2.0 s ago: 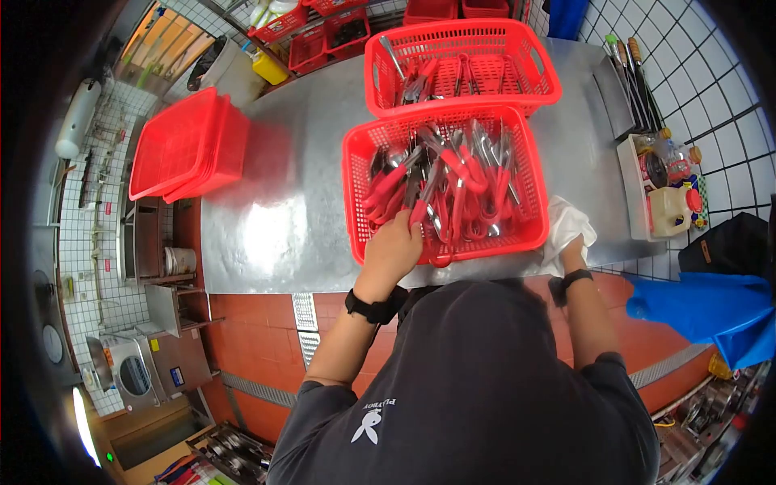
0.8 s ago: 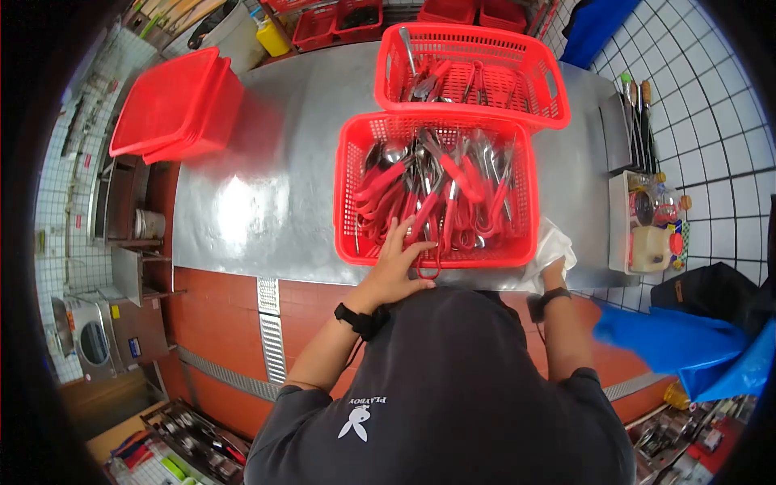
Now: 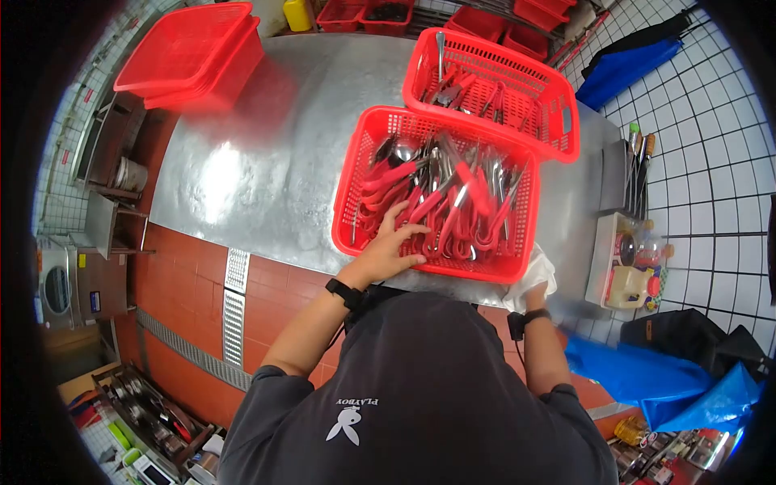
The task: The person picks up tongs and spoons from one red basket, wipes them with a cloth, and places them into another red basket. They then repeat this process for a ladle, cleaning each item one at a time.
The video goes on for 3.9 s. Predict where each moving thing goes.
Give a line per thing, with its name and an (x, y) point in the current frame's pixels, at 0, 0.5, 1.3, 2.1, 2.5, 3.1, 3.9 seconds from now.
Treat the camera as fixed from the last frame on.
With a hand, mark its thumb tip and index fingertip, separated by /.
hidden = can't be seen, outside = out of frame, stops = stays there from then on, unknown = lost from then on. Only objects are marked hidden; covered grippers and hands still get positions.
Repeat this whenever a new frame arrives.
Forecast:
white cloth: (535, 274) (536, 274) (537, 273) (551, 280) (543, 282) stops
red-handled steel tongs: (529, 119) (529, 119) (529, 119) (529, 119) (529, 119) (525, 125) (548, 81)
left hand: (423, 261)/(427, 233) (425, 265)/(432, 241) (430, 260)/(413, 208) (428, 244)/(413, 212) (437, 174)/(436, 155) (523, 112)/(527, 117) (528, 95)/(528, 82)
right hand: (516, 259)/(528, 245) (513, 257)/(523, 245) (518, 256)/(524, 250) (565, 261)/(567, 271) (552, 270)/(557, 274) (543, 271)/(548, 274) (550, 273)/(556, 275)

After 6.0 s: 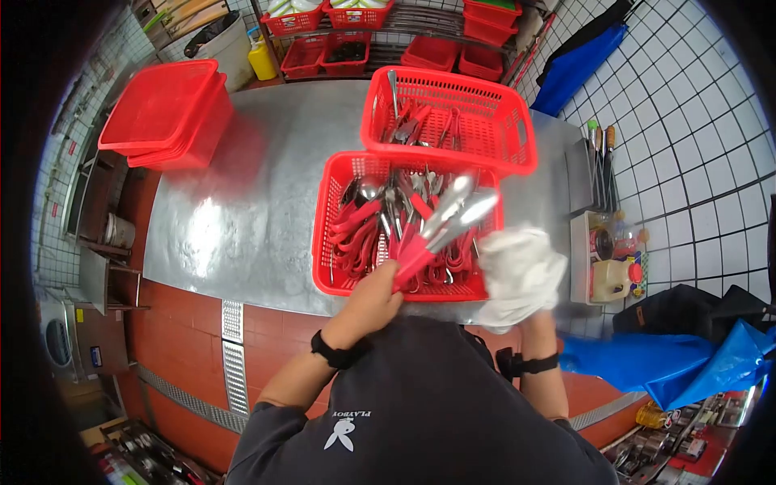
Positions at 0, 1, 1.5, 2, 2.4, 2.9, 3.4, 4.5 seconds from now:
white cloth: (521, 274) (519, 291) stops
red-handled steel tongs: (440, 230) (368, 236) (371, 257) (392, 249) (391, 240) stops
left hand: (399, 292)/(399, 273) (354, 289)/(347, 282) (355, 286)/(344, 296) (397, 276)/(376, 280) (390, 266)/(377, 268) (390, 269)/(376, 260) (380, 284)/(374, 264) (383, 285)/(369, 259)
right hand: (514, 260)/(514, 241) (512, 284)/(518, 271) (510, 285)/(520, 269) (508, 286)/(519, 271) (515, 283)/(526, 269) (510, 285)/(521, 269) (503, 290)/(516, 275) (507, 284)/(512, 273)

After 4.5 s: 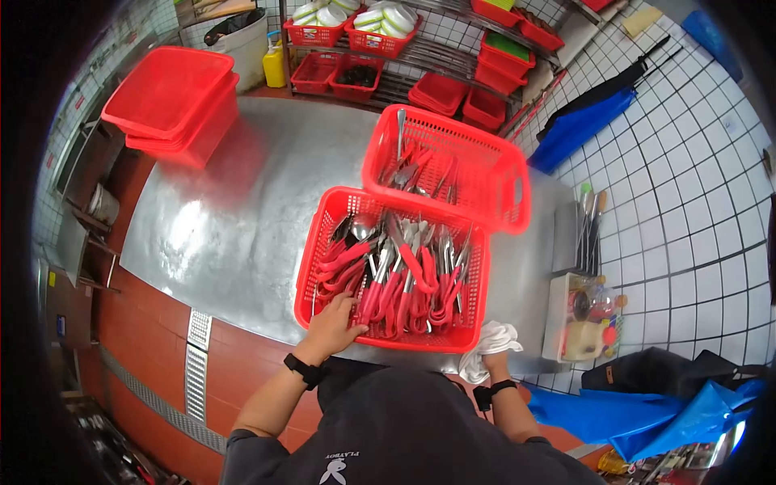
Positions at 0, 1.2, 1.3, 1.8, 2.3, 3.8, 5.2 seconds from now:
white cloth: (491, 344) (489, 335) (493, 332) (493, 328) (503, 324) (454, 339) (496, 324)
red-handled steel tongs: (447, 182) (447, 182) (447, 182) (438, 189) (470, 144) (429, 309) (444, 345)
left hand: (365, 328)/(354, 301) (447, 178)/(450, 171) (450, 165)/(456, 159) (450, 162)/(449, 154) (451, 132)/(445, 113) (398, 353)/(397, 322) (397, 378)/(409, 344)
right hand: (482, 336)/(488, 326) (499, 328)/(482, 319) (493, 329)/(479, 321) (492, 327)/(477, 319) (492, 317)/(491, 315) (452, 320)/(450, 303) (474, 308)/(473, 312)

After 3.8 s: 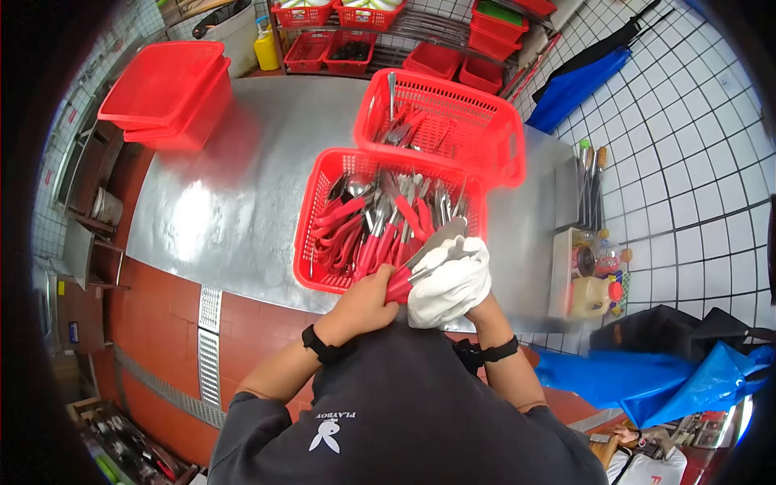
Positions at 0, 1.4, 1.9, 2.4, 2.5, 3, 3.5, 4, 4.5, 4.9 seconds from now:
white cloth: (450, 285) (491, 266) (489, 276) (487, 288) (501, 269) (461, 287) (517, 296) (500, 307) stops
red-handled steel tongs: (424, 258) (442, 295) (394, 268) (421, 283) (409, 269) (429, 267) (349, 246) (347, 248) (367, 235) (366, 239)
left hand: (395, 303)/(393, 272) (393, 328)/(404, 293) (357, 312)/(362, 277) (376, 318)/(387, 283) (373, 311)/(381, 274) (399, 311)/(405, 276) (334, 295)/(331, 264) (329, 276)/(321, 242) (360, 249)/(355, 229) (359, 256)/(358, 240)
right hand: (446, 265)/(444, 248) (468, 251)/(467, 256) (493, 254)/(494, 247) (453, 275)/(472, 271) (464, 255)/(484, 257) (479, 259)/(460, 256) (506, 284)/(508, 287) (492, 297)/(495, 298) stops

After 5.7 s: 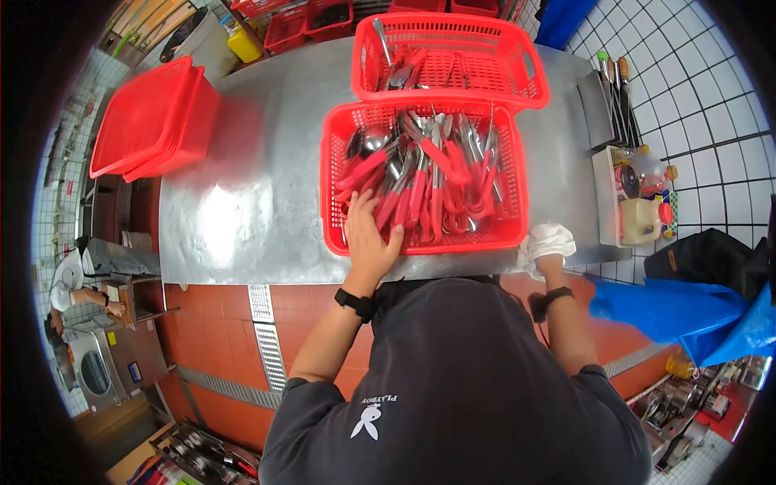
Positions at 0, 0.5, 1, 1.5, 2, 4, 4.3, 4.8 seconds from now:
white cloth: (546, 245) (545, 243) (547, 240) (546, 238) (546, 238) (546, 237) (565, 217) (506, 225)
red-handled steel tongs: (457, 72) (457, 72) (457, 72) (457, 72) (457, 72) (451, 16) (409, 125) (465, 229)
left hand: (398, 225)/(378, 199) (409, 229)/(390, 202) (408, 231)/(406, 206) (411, 228)/(404, 203) (477, 178)/(475, 162) (431, 37)/(413, 36) (417, 174)/(406, 169) (445, 274)/(439, 235)
right hand: (534, 237)/(537, 236) (530, 237)/(535, 236) (531, 239)/(535, 236) (532, 237)/(535, 235) (532, 236)/(535, 233) (562, 238)/(550, 221) (562, 209)/(566, 196) (506, 205)/(501, 184)

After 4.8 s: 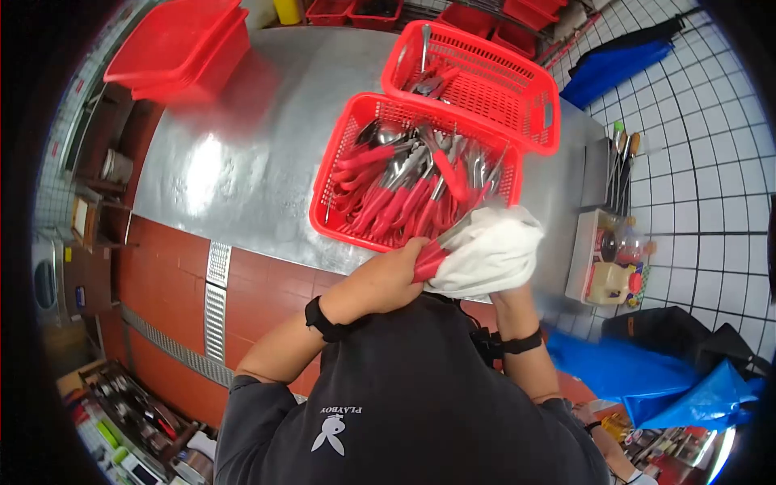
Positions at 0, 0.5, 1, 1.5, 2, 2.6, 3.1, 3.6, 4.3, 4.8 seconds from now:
white cloth: (492, 252) (502, 272) (559, 273) (510, 283) stops
red-handled steel tongs: (451, 246) (467, 267) (431, 250) (373, 201) (379, 194) (406, 180) (393, 188) (399, 179) stops
left hand: (421, 283)/(425, 245) (413, 304)/(430, 262) (394, 297)/(399, 260) (367, 249)/(352, 220) (354, 228)/(340, 195) (389, 210)/(375, 190) (385, 223)/(366, 189) (390, 200)/(376, 175) (386, 203)/(376, 175) (381, 232)/(376, 197)
right hand: (498, 234)/(498, 214) (499, 265)/(502, 243) (560, 256)/(557, 257) (492, 281)/(500, 281) stops

